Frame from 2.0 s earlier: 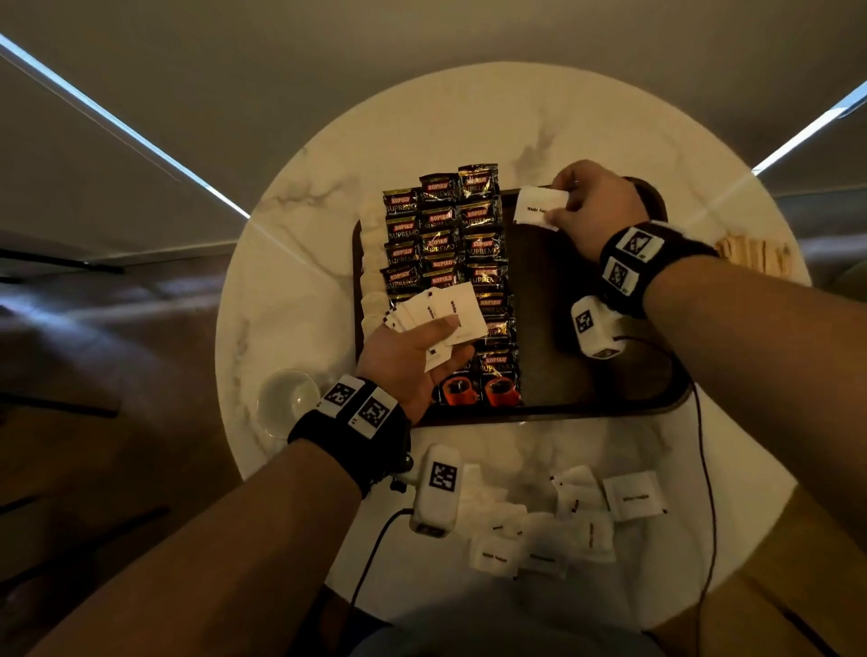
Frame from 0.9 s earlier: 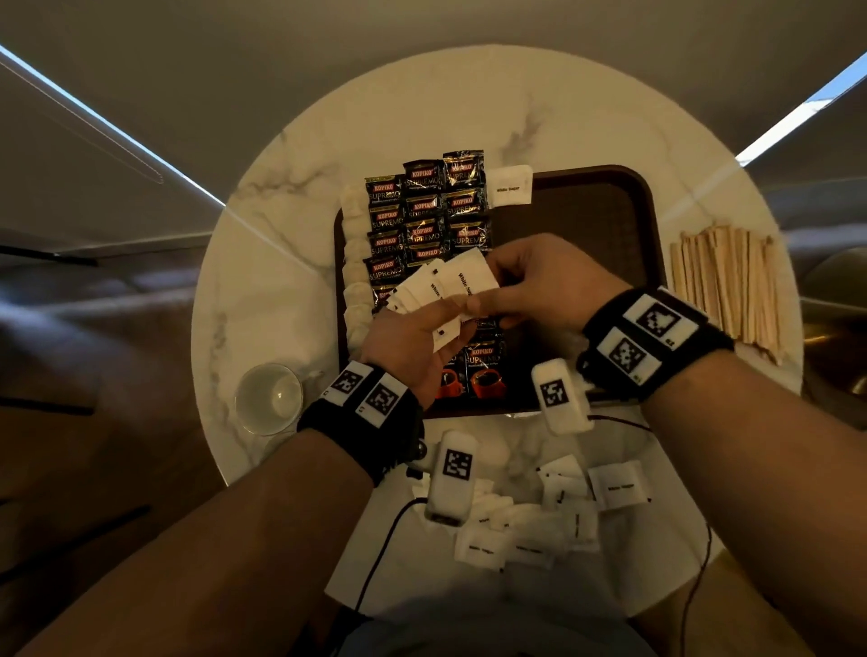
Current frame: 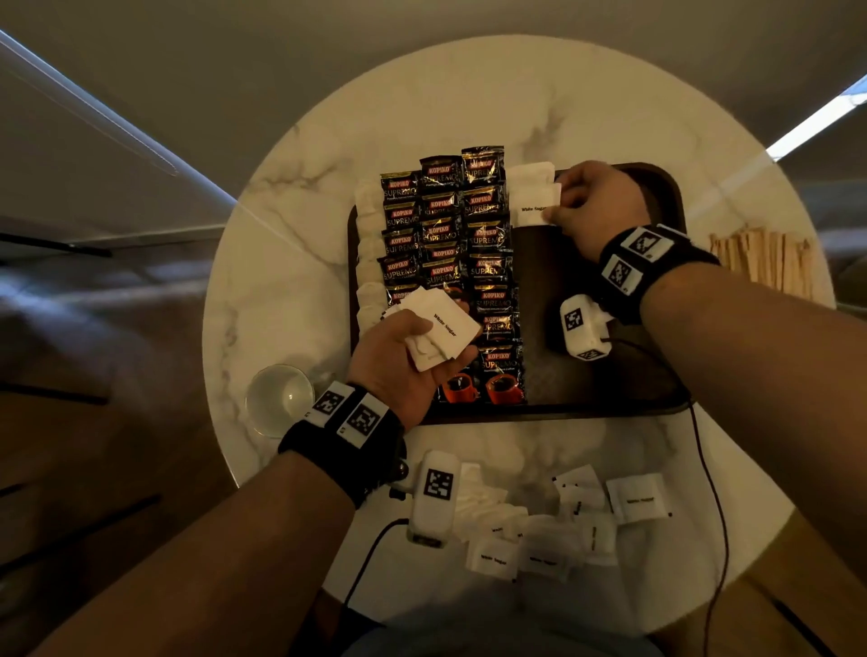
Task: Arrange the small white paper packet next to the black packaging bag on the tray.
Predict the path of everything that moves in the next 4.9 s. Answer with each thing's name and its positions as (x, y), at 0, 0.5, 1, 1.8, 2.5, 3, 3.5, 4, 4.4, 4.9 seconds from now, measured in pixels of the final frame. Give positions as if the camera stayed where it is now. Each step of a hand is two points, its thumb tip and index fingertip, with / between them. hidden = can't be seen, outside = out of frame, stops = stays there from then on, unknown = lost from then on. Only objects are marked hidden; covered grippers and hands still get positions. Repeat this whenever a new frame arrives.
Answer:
stack of white sugar packets: (433, 325) (436, 335) (424, 314) (429, 327) (429, 337) (421, 314) (437, 312) (436, 334) (433, 346) (434, 344)
white sugar packet: (448, 324) (465, 331) (478, 300) (555, 222) (530, 226) stops
white sugar packet: hidden hidden hidden hidden (453, 330) (461, 302) (492, 304) (551, 236) (535, 242) (533, 246)
left hand: (429, 328)/(436, 299) (449, 338)/(446, 312) (460, 318)/(450, 299) (432, 320)/(432, 305) (433, 344)/(432, 320) (448, 324)/(435, 293) (474, 308)/(460, 297) (439, 325)/(448, 310) (431, 345)/(442, 321) (444, 343)/(444, 321)
right hand: (543, 214)/(555, 191) (545, 209)/(564, 191) (475, 328)/(488, 316) (573, 228)/(572, 229) (546, 224)/(554, 233) (499, 248)/(507, 270) (496, 327)/(495, 307) (568, 243)/(570, 239) (551, 246)/(557, 255) (546, 250)/(561, 261)

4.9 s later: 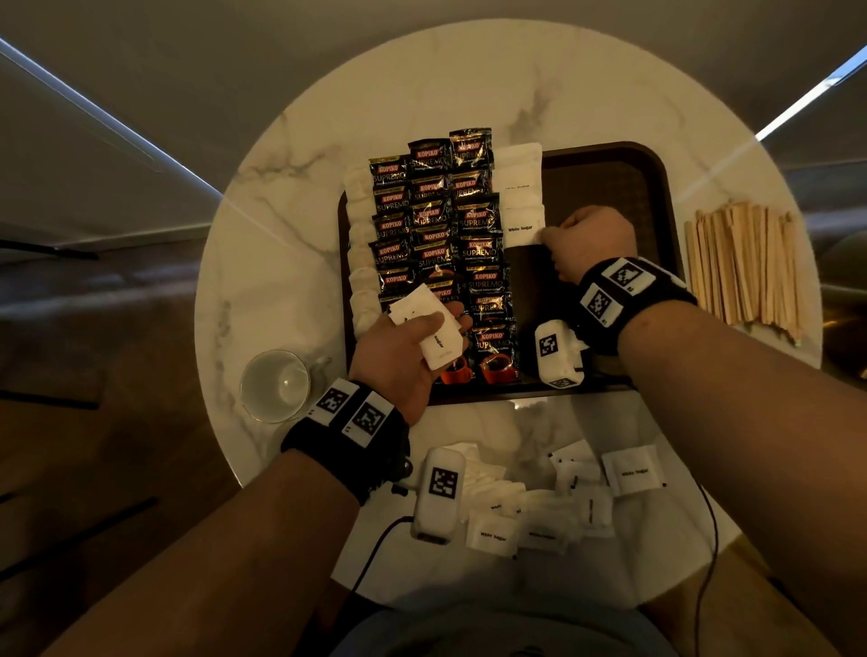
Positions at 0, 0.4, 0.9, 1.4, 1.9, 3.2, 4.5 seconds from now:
stack of white sugar packets: (428, 325) (426, 298) (435, 299) (429, 317) (432, 326) (439, 333) (432, 320)
white sugar packet: hidden (469, 310) (492, 292) (535, 240) (526, 245) (524, 237) (524, 237)
white sugar packet: hidden hidden hidden hidden hidden (545, 259) (527, 267)
left hand: (438, 323)/(437, 303) (459, 295)/(448, 287) (469, 305)/(448, 290) (427, 319)/(432, 298) (426, 323)/(428, 309) (434, 330)/(440, 315) (463, 317)/(444, 300)
right hand: (536, 230)/(551, 240) (463, 337)/(484, 332) (505, 296)/(506, 287) (548, 236)/(555, 229) (535, 241)/(549, 238) (561, 256)/(563, 254) (480, 334)/(484, 335)

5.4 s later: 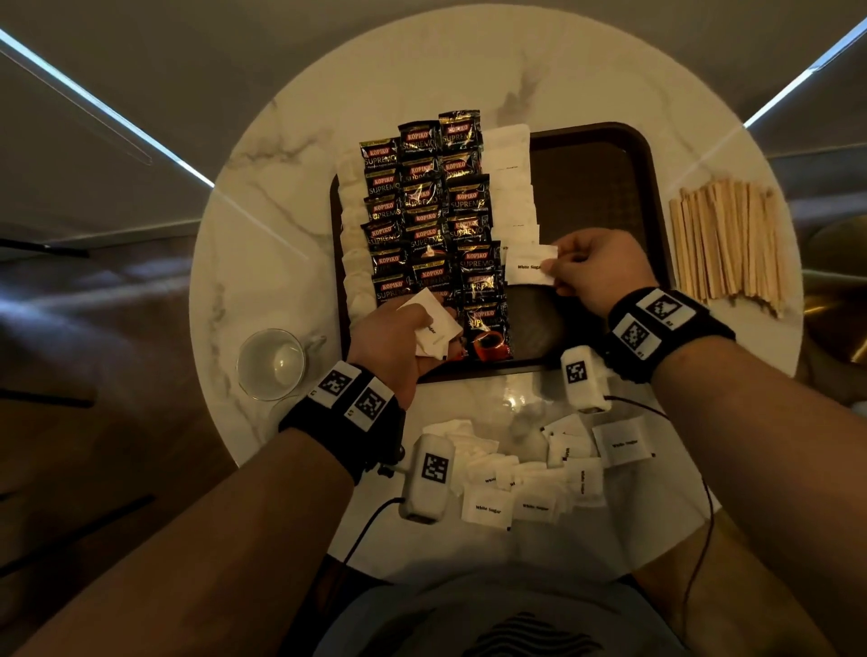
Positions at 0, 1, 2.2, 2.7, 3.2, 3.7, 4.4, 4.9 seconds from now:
stack of white sugar packets: (432, 322) (436, 331) (428, 341) hidden hidden hidden hidden hidden
white sugar packet: hidden (460, 307) (525, 284) stops
white sugar packet: hidden hidden hidden (454, 344) (495, 325) (535, 309) (528, 316) (527, 306)
left hand: (426, 325)/(433, 304) (444, 288)/(446, 298) (435, 342)/(436, 315) (465, 329)/(449, 309) (479, 339)/(473, 321) (480, 366)/(489, 330) (481, 372)/(486, 328) (482, 376)/(486, 329)
right hand: (542, 264)/(547, 254) (461, 337)/(473, 333) (532, 283)/(542, 269) (490, 307)/(498, 310) (507, 344)/(502, 329) (547, 307)/(553, 307) (550, 308)/(552, 296) (549, 297)/(552, 286)

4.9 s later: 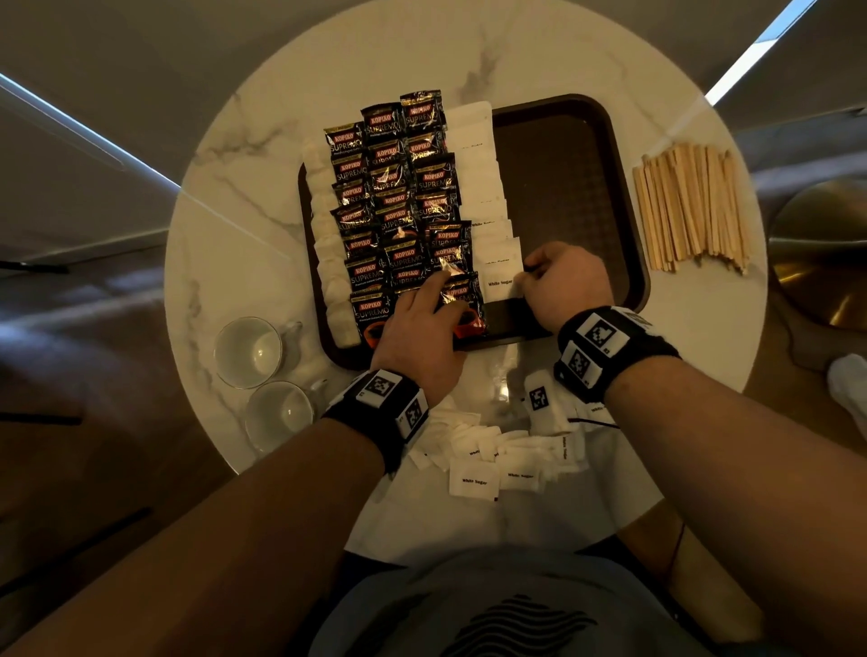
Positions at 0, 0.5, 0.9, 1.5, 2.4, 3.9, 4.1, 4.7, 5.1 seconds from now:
bunch of white sugar packets: (462, 446) (473, 458) (457, 450) (428, 396) (426, 316) (383, 315) (375, 310) (385, 309) (385, 322)
white sugar packet: hidden hidden hidden hidden (461, 342) (505, 299) (503, 302) (503, 302) hidden
white sugar packet: hidden hidden hidden hidden hidden (422, 322) (436, 316) (531, 280) (511, 311)
left hand: (461, 352)/(462, 306) (468, 486)/(435, 386) (443, 455)/(435, 422) (423, 392)/(429, 346) (448, 326)/(427, 283) (411, 331)/(385, 292) (424, 326)/(394, 289) (410, 316)/(398, 290) (409, 326)/(387, 297)
right hand: (522, 270)/(525, 259) (506, 481)/(498, 414) (477, 448)/(469, 413) (445, 385)/(436, 331) (467, 357)/(475, 304) (517, 282)/(520, 272) (489, 265)/(500, 270) (543, 275)/(549, 274) (525, 306)/(528, 302)

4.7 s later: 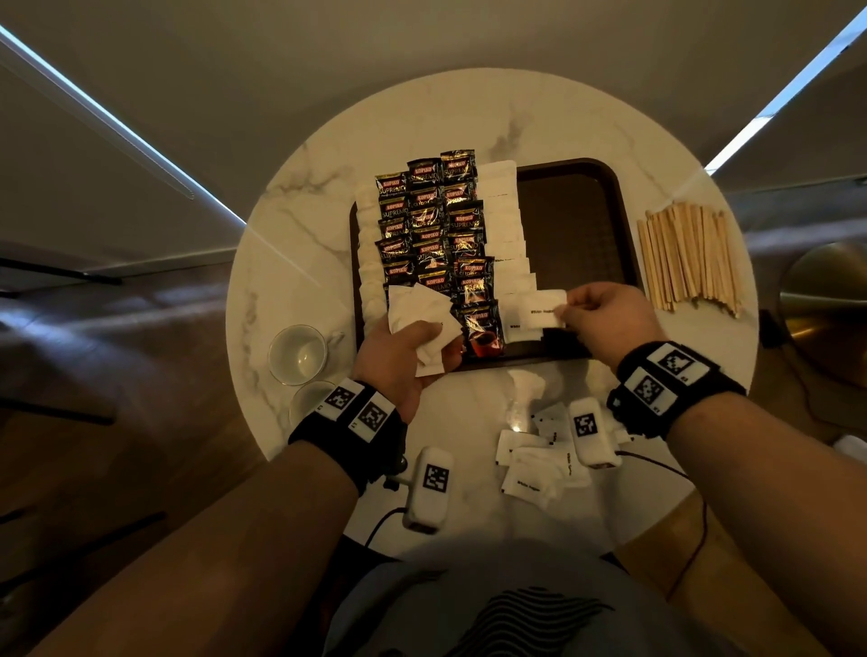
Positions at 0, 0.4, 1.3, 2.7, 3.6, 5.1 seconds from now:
bunch of white sugar packets: (423, 320) (422, 331) (433, 323) (432, 278) (441, 257) (438, 265)
white sugar packet: (543, 309) (525, 336) stops
white sugar packet: hidden hidden (471, 333) (536, 170) (534, 161) (534, 161)
white sugar packet: hidden hidden hidden hidden (491, 240) (533, 171)
left hand: (439, 331)/(430, 309) (438, 340)/(420, 315) (460, 340)/(439, 314) (438, 286)/(437, 266) (474, 265)/(457, 259) (470, 274)/(455, 264)
right hand: (555, 305)/(559, 304) (537, 332)/(540, 329) (545, 314)/(544, 301) (546, 173)/(555, 183) (505, 241)/(502, 235) (489, 244)/(488, 242)

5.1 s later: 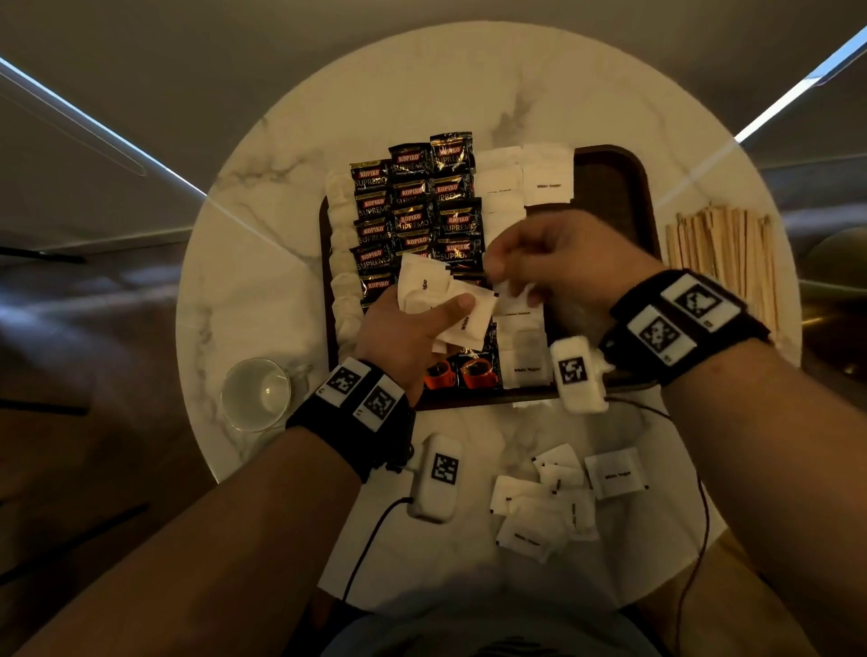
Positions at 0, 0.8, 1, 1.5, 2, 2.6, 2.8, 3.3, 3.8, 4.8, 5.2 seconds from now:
bunch of white sugar packets: (425, 287) (420, 302) (419, 309) (421, 317) (433, 292) (447, 332) (449, 348) (448, 353) (443, 316) (444, 336) (442, 338)
white sugar packet: (467, 314) (562, 196) (552, 196) stops
white sugar packet: hidden hidden hidden hidden (471, 318) (566, 208) (552, 211) (549, 214) (552, 207) stops
white sugar packet: hidden hidden hidden hidden hidden hidden hidden (470, 357) (486, 331) (556, 226) (553, 226)
left hand: (465, 301)/(446, 285) (422, 318)/(432, 297) (421, 322)/(427, 300) (425, 327)/(422, 310) (466, 311)/(445, 290) (453, 340)/(448, 327) (455, 357)/(450, 343) (456, 364)/(449, 349) (472, 337)/(453, 319) (445, 341)/(444, 331) (436, 345)/(437, 333)
right hand: (489, 269)/(489, 263) (581, 202)/(582, 200) (571, 199)/(573, 203) (577, 199)/(578, 197) (485, 301)/(485, 296) (583, 202)/(584, 204) (565, 204)/(570, 209) (576, 206)/(577, 204) (507, 267)/(507, 267) (570, 221)/(578, 227) (571, 224)/(583, 222)

